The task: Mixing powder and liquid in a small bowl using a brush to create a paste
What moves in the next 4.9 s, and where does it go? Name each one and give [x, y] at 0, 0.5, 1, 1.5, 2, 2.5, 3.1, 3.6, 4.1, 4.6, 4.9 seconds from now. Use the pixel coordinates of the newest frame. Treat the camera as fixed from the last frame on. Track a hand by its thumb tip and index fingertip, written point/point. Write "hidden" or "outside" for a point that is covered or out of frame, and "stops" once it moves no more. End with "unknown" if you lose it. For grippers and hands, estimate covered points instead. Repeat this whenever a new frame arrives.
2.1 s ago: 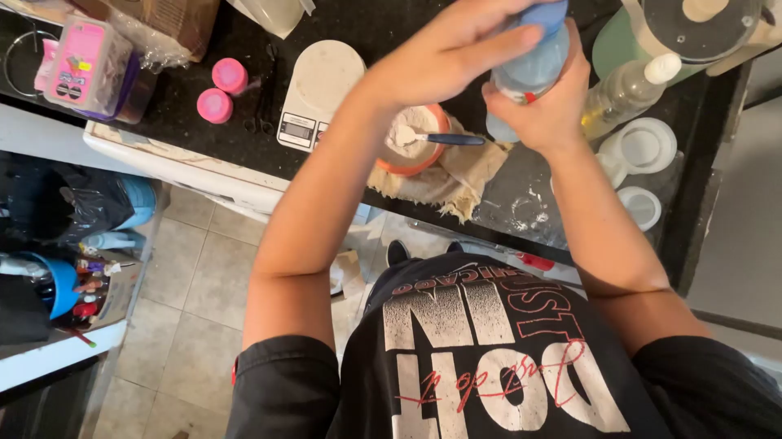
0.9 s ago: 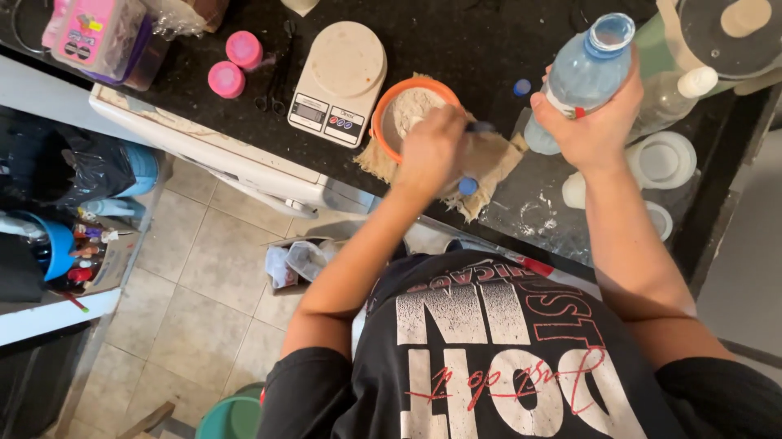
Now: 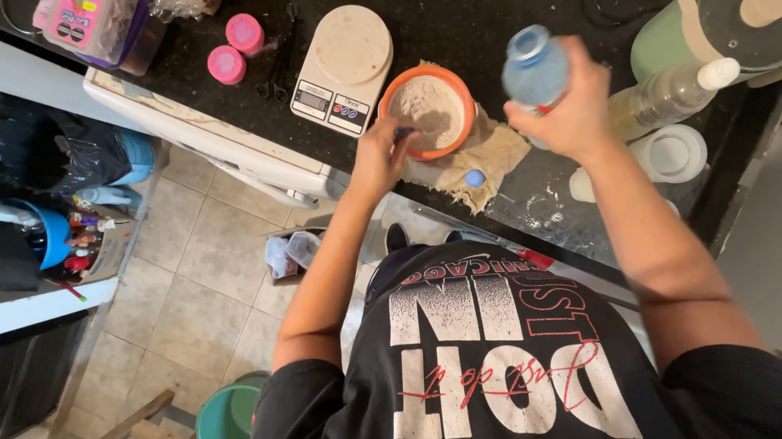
clear blue plastic water bottle: [538, 83] [519, 122] [520, 124] [523, 123] [509, 100] [533, 22] [511, 36] stops
blue-handled mixing utensil: [411, 130] [409, 146] [408, 143] [408, 143] [408, 143] [408, 143] [408, 143] [439, 105] [419, 110] [434, 109] [432, 118]
left hand: [417, 133]/[416, 128] [412, 149]/[411, 140] [404, 163]/[388, 144] [384, 174]/[370, 157] [383, 174]/[375, 161] [371, 177]/[364, 164] [399, 165]/[361, 96] [423, 163]/[382, 75] stops
right hand: [509, 106]/[541, 55] [501, 150]/[510, 103] [497, 156]/[517, 109] [500, 156]/[520, 106] [485, 128]/[502, 75] [505, 17]/outside [448, 116]/[464, 95] [437, 106]/[435, 99] [417, 110]/[415, 108] [435, 113]/[430, 106] [426, 118]/[424, 113]

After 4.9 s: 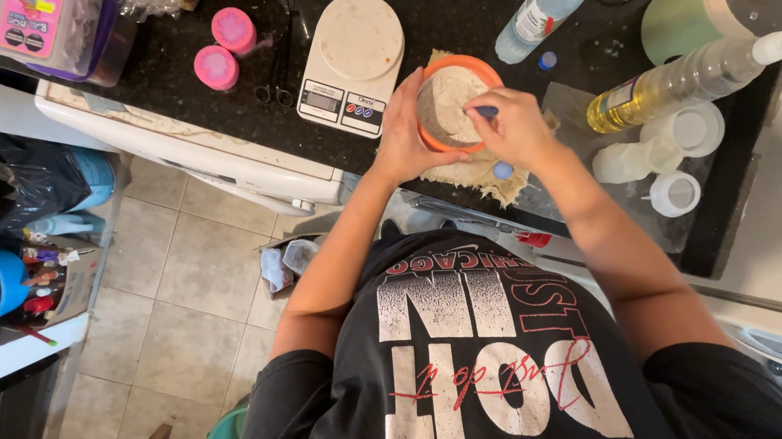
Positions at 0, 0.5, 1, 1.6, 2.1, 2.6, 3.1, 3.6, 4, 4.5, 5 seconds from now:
clear blue plastic water bottle: [535, 22] [535, 22] [535, 22] [535, 22] [535, 22] [535, 22] [537, 9] [554, 80] [562, 112] [564, 114] [554, 76]
blue-handled mixing utensil: [474, 112] [465, 120] [482, 105] [460, 129] [461, 117] [448, 132] [446, 140] stops
right hand: [467, 112]/[462, 107] [458, 122]/[455, 119] [480, 106]/[474, 101] [455, 130]/[448, 126] [454, 120]/[450, 118] [447, 146]/[441, 126] [514, 15]/outside [540, 111]/[538, 26] [544, 136]/[530, 67] [545, 138]/[532, 67] [528, 100]/[551, 12]

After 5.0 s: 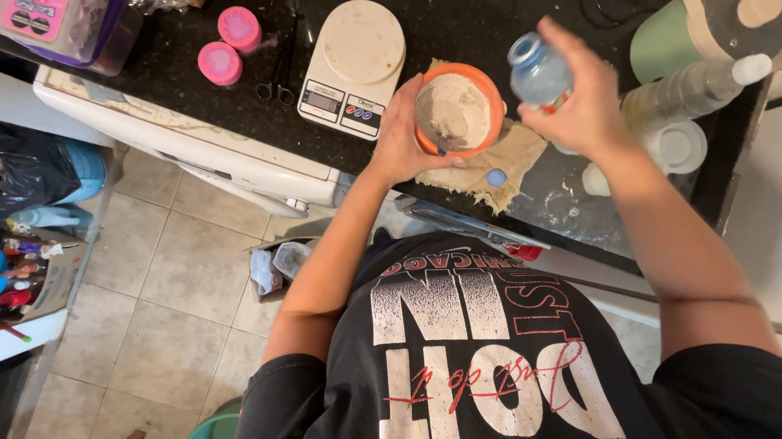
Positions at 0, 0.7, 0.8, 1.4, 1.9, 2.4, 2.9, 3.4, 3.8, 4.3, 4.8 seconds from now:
clear blue plastic water bottle: [547, 88] [521, 22] stops
blue-handled mixing utensil: [441, 145] [441, 145] [441, 145] [467, 122] [453, 111] [475, 122] [462, 106] [475, 127] hidden hidden hidden
right hand: [522, 108]/[546, 24] [511, 26]/outside [518, 43]/[567, 20] [470, 129]/[473, 127] [465, 112]/[471, 123] [483, 121]/[477, 125] [473, 101]/[472, 106] [489, 123]/[486, 133] [471, 107]/[474, 114] [486, 123]/[489, 125] [470, 123]/[472, 121]

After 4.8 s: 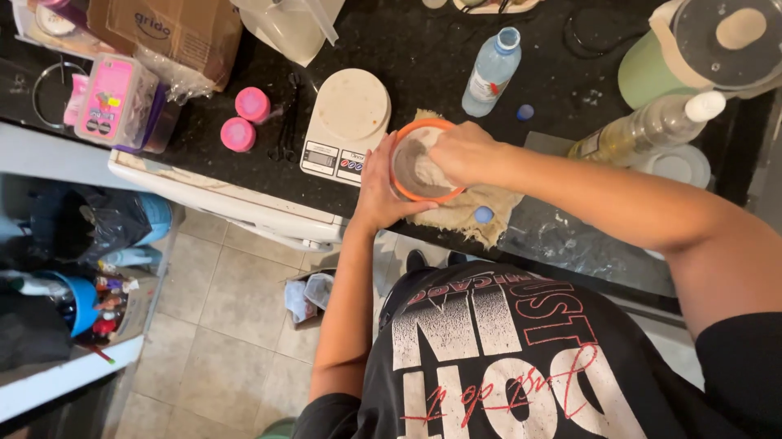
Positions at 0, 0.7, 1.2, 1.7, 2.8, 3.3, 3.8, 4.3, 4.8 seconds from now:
clear blue plastic water bottle: [489, 77] [477, 78] [503, 135] [510, 148] [467, 70] stops
blue-handled mixing utensil: hidden [441, 176] [441, 176] [441, 176] [441, 176] [440, 170] [418, 160] [426, 161] [434, 162]
right hand: [448, 169]/[451, 167] [455, 85]/[486, 51] [479, 159]/[462, 97] [495, 172]/[472, 116] [452, 84]/[484, 38] [445, 178]/[458, 171] [443, 155]/[444, 157] [445, 150]/[457, 147] [441, 155]/[450, 162]

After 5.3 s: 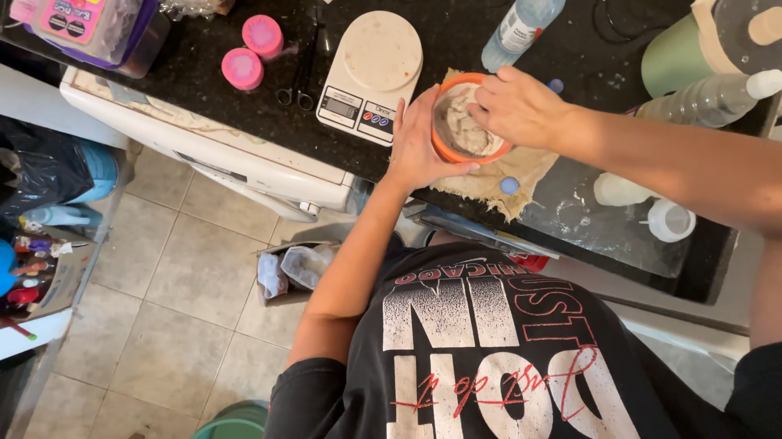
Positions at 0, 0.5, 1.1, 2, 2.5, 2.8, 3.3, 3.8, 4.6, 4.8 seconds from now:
blue-handled mixing utensil: [470, 113] [484, 115] hidden hidden [508, 130] [507, 126] [492, 127] hidden hidden hidden
left hand: [477, 165]/[436, 90] [480, 163]/[440, 87] [459, 74]/[466, 84] [461, 79]/[462, 71] stops
right hand: [487, 104]/[479, 105] [490, 107]/[506, 126] [517, 120]/[490, 110] [523, 123]/[518, 132] [515, 124]/[505, 123] [517, 126]/[505, 128] [524, 138]/[505, 139] [526, 124]/[513, 121] [528, 138]/[523, 140] [508, 132]/[495, 140]

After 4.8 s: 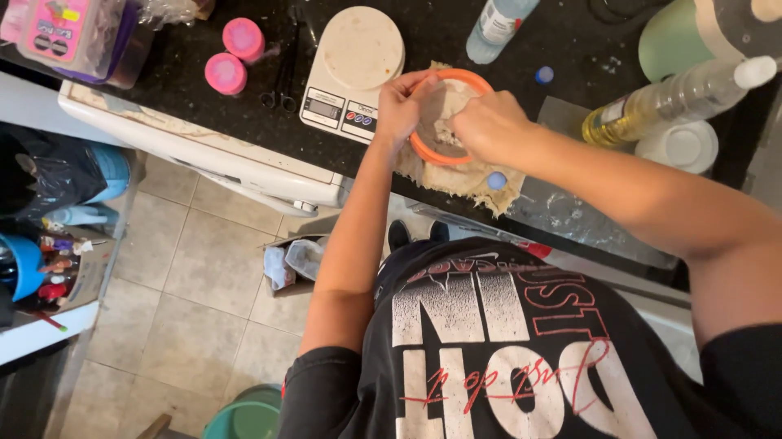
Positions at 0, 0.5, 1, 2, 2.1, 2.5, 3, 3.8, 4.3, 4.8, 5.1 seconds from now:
blue-handled mixing utensil: hidden hidden hidden hidden hidden [487, 129] [487, 133] [494, 133] [497, 133] [448, 111] hidden
right hand: [485, 133]/[473, 140] [505, 117]/[497, 120] [504, 132]/[498, 141] [509, 124]/[505, 131] [508, 126]/[505, 134] [496, 125]/[492, 134] [496, 146]/[491, 134] [516, 152]/[505, 141] [522, 149]/[508, 138] [484, 107]/[459, 107] [510, 128]/[505, 139]

